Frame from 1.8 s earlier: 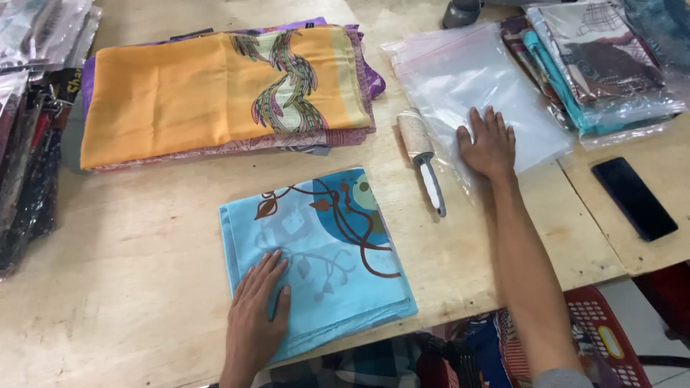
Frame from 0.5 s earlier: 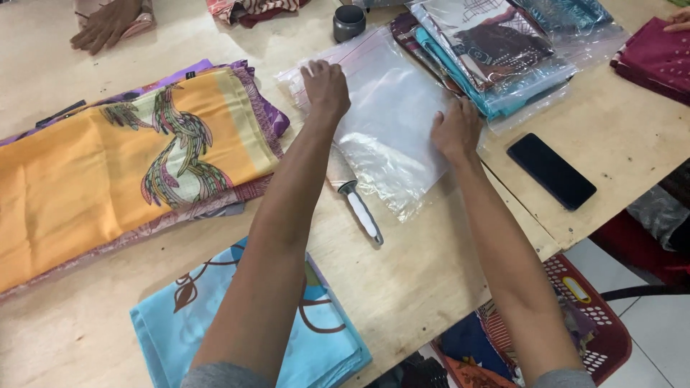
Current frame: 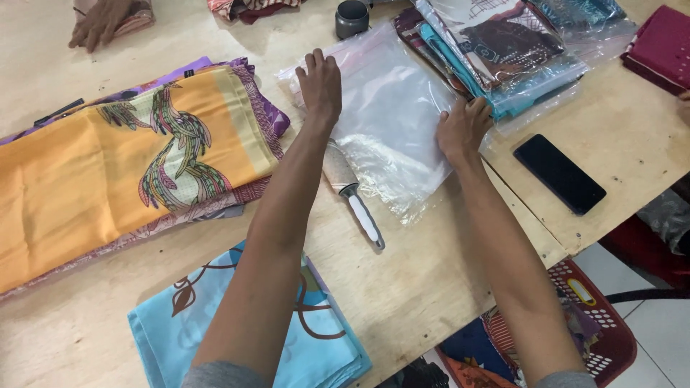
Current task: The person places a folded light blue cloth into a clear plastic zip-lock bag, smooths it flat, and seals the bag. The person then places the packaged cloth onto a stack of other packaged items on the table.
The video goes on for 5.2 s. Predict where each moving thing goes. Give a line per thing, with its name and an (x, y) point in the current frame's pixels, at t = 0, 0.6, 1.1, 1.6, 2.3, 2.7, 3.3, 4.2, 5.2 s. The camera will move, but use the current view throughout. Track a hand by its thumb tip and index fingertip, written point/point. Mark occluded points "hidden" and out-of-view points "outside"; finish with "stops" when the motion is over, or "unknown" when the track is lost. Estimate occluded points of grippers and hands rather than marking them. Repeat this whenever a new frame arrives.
clear plastic zip-lock bag: (383, 116) (397, 23) (71, 185) (111, 324) outside outside (77, 361) (48, 330) outside
left hand: (325, 80)/(327, 66) (328, 29)/(332, 29) (9, 245)/(22, 238) outside/(179, 351) outside/(243, 386) (203, 353)/(199, 334) (153, 259)/(152, 248) (56, 324)/outside (78, 371)/(14, 362)
right hand: (445, 112)/(457, 107) (469, 85)/(467, 79) (215, 182)/(201, 160) (178, 372)/(181, 343) (214, 370)/(201, 356) outside outside (93, 296)/(86, 270) (279, 341)/(279, 305)

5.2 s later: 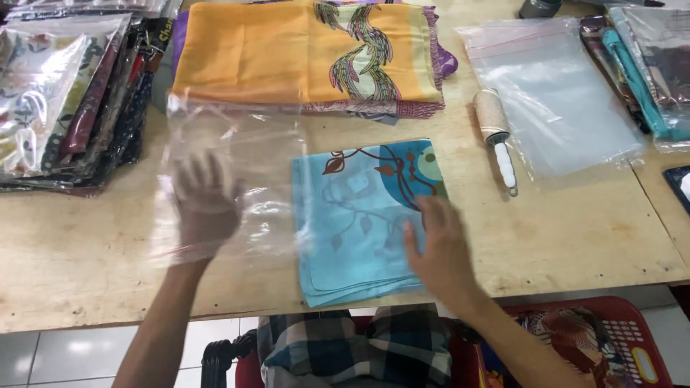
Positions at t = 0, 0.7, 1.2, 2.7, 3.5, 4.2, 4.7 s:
light blue patterned cloth: (372, 219) (374, 220) (377, 221) (381, 221) (378, 215) (369, 233) (383, 224)
clear plastic zip-lock bag: (232, 183) (173, 230) (170, 242) (185, 216) stops
left hand: (241, 183)/(211, 154) (203, 231)/(183, 206) (205, 313)/(200, 241) (322, 225)/(309, 217) (314, 159)/(306, 164) (352, 160)/(342, 158) (224, 300)/(230, 225)
right hand: (407, 225)/(414, 200) (445, 218)/(456, 221) (441, 229)/(460, 232) (428, 205)/(433, 168) (417, 169)/(399, 157) (331, 203)/(355, 170) (376, 183)/(387, 172)

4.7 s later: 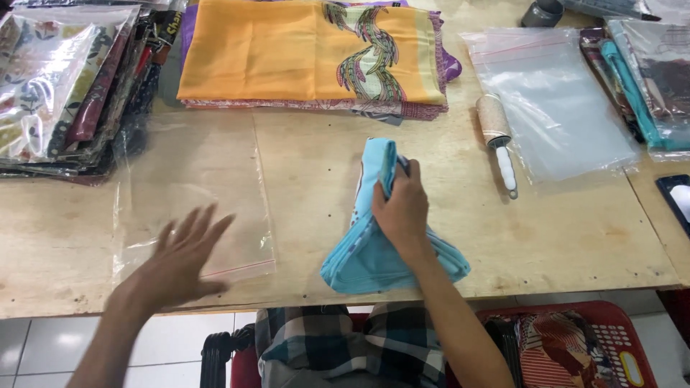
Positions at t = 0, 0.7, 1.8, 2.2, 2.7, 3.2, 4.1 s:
light blue patterned cloth: (386, 221) (426, 208) (472, 233) (463, 241) (396, 267) (396, 269) (398, 222)
clear plastic zip-lock bag: (192, 203) (229, 179) (313, 202) (312, 197) (317, 192) (307, 184) (354, 173)
left hand: (227, 291)/(234, 217) (267, 232)/(273, 222) (382, 263)/(375, 243) (371, 248)/(370, 245) (353, 227)/(354, 217) (353, 230)/(371, 224) (380, 271)/(397, 259)
right hand: (380, 181)/(391, 170) (442, 162)/(446, 148) (500, 189)/(502, 173) (481, 200)/(490, 190) (378, 263)/(368, 241) (365, 250)/(366, 225) (378, 189)/(398, 161)

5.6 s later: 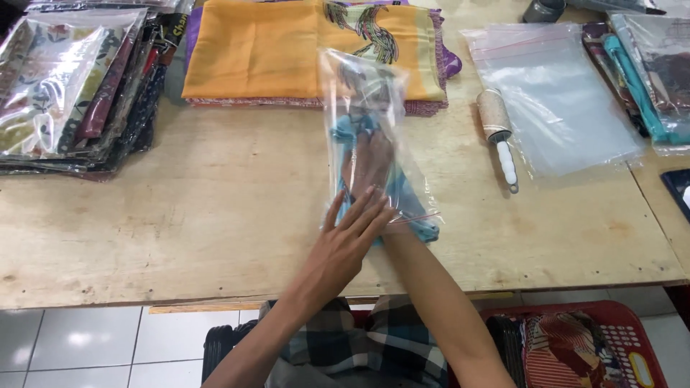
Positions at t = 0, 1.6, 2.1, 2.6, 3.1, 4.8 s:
light blue patterned cloth: (375, 185) (337, 213) (345, 204) (348, 201) (349, 207) (346, 207)
clear plastic zip-lock bag: (372, 151) (344, 207) stops
left hand: (355, 238)/(397, 210) (304, 288)/(314, 249) (308, 300)/(322, 255) (320, 293)/(327, 252) (319, 287)/(323, 251) (380, 247)/(365, 242)
right hand: (349, 144)/(361, 126) (292, 184)/(295, 161) (349, 142)/(342, 157) (336, 161)/(325, 145) (296, 210)/(285, 179) (338, 177)/(322, 156)

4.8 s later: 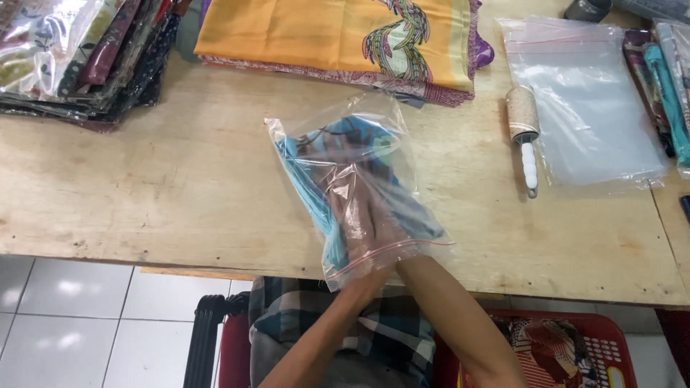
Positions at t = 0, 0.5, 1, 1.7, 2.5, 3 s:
light blue patterned cloth: (354, 191) (352, 202) (350, 197) (349, 195) (344, 204) (346, 210)
clear plastic zip-lock bag: (356, 189) (352, 196) (352, 194) (350, 198) (344, 202) (346, 208)
left hand: (383, 236)/(368, 228) (368, 213)/(360, 213) (375, 240)/(359, 206) (357, 231)/(342, 191) (348, 224)/(333, 193) (349, 225)/(343, 188)
right hand: (349, 158)/(335, 135) (324, 166)/(328, 136) (342, 158)/(352, 133) (345, 190)/(348, 165) (350, 219)/(361, 185) (351, 218)/(350, 186)

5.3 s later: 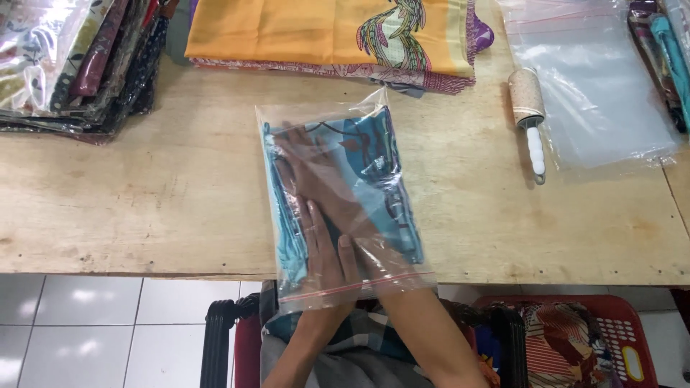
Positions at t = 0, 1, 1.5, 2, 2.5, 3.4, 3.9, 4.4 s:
light blue patterned cloth: (341, 196) (339, 173) stops
left hand: (343, 237)/(310, 203) (359, 250)/(350, 226) (363, 250)/(336, 213) (360, 243)/(335, 210) (360, 243)/(330, 210) (368, 250)/(333, 209) (370, 249)/(330, 209) (357, 261)/(327, 223)
right hand: (297, 164)/(277, 135) (292, 148)/(293, 116) (283, 151)/(275, 118) (332, 130)/(348, 101) (330, 123)/(351, 92) (351, 188)/(364, 159) (361, 207)/(383, 176) (326, 171)/(304, 149)

